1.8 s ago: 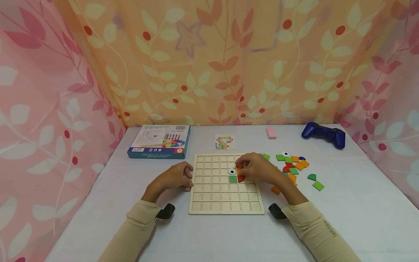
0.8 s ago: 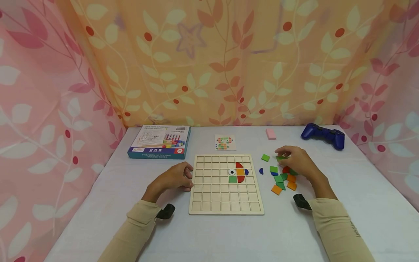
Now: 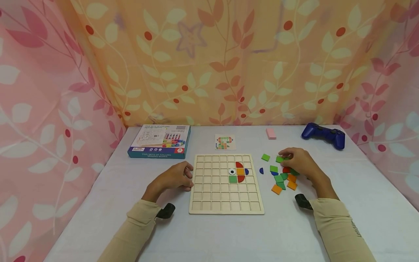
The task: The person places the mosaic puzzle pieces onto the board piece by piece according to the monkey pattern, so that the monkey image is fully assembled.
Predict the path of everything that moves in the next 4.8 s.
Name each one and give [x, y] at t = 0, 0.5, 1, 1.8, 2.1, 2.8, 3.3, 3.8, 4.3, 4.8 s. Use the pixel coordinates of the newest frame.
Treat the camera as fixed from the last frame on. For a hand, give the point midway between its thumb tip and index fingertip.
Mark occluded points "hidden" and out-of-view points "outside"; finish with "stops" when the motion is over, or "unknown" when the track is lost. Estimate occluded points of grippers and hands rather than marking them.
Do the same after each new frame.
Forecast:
light green square tile: [280, 159] [274, 159] [259, 160] [243, 166] [238, 166] [232, 165] stops
right hand: [279, 160] [273, 160] [258, 162] [242, 166] [237, 166] [232, 164] [231, 164] [241, 158] [257, 155] [264, 156]

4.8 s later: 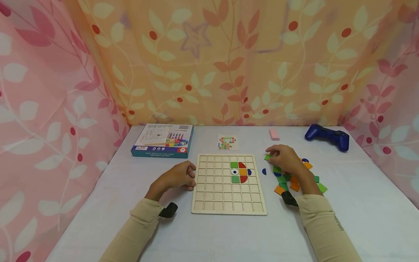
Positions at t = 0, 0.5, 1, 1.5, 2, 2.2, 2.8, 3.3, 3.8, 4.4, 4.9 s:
light green square tile: [268, 157] [269, 158] [264, 157] [248, 158] [234, 162] [230, 162] [226, 164] stops
right hand: [267, 156] [269, 158] [263, 158] [247, 159] [233, 163] [229, 163] [224, 165] [224, 164] [240, 161] [268, 158] [285, 158]

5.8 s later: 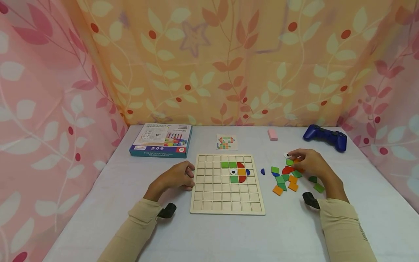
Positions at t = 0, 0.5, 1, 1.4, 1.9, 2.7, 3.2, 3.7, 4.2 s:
light green square tile: [289, 162] [287, 160] [274, 157] [260, 161] [243, 162] [221, 163] [217, 165] stops
right hand: [291, 161] [287, 161] [272, 159] [259, 162] [241, 163] [219, 164] [215, 165] [215, 165] [228, 163]

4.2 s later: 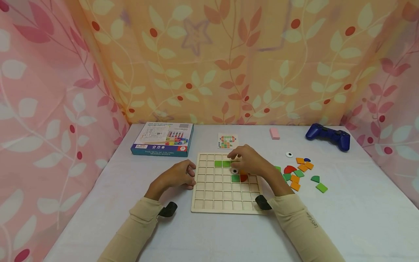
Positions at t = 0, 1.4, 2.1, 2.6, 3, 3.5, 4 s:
red quarter-circle tile: [287, 170] [287, 170] [284, 167] [279, 162] [266, 162] [253, 162] [237, 161]
right hand: [229, 162] [284, 168] [284, 168] [278, 165] [264, 164] [252, 164] [236, 163]

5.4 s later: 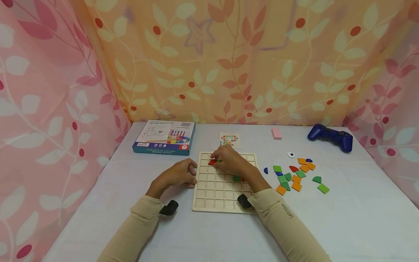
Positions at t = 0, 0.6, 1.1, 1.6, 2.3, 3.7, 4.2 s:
right hand: [211, 163] [211, 165] [210, 166] [221, 162] [248, 158] [299, 158] [300, 159]

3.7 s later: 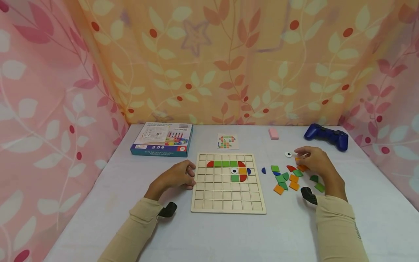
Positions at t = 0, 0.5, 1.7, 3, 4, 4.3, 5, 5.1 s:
orange square tile: [299, 160] [299, 160] [274, 155] [230, 164] [212, 169] stops
right hand: [296, 157] [297, 159] [271, 157] [227, 167] [208, 171] stops

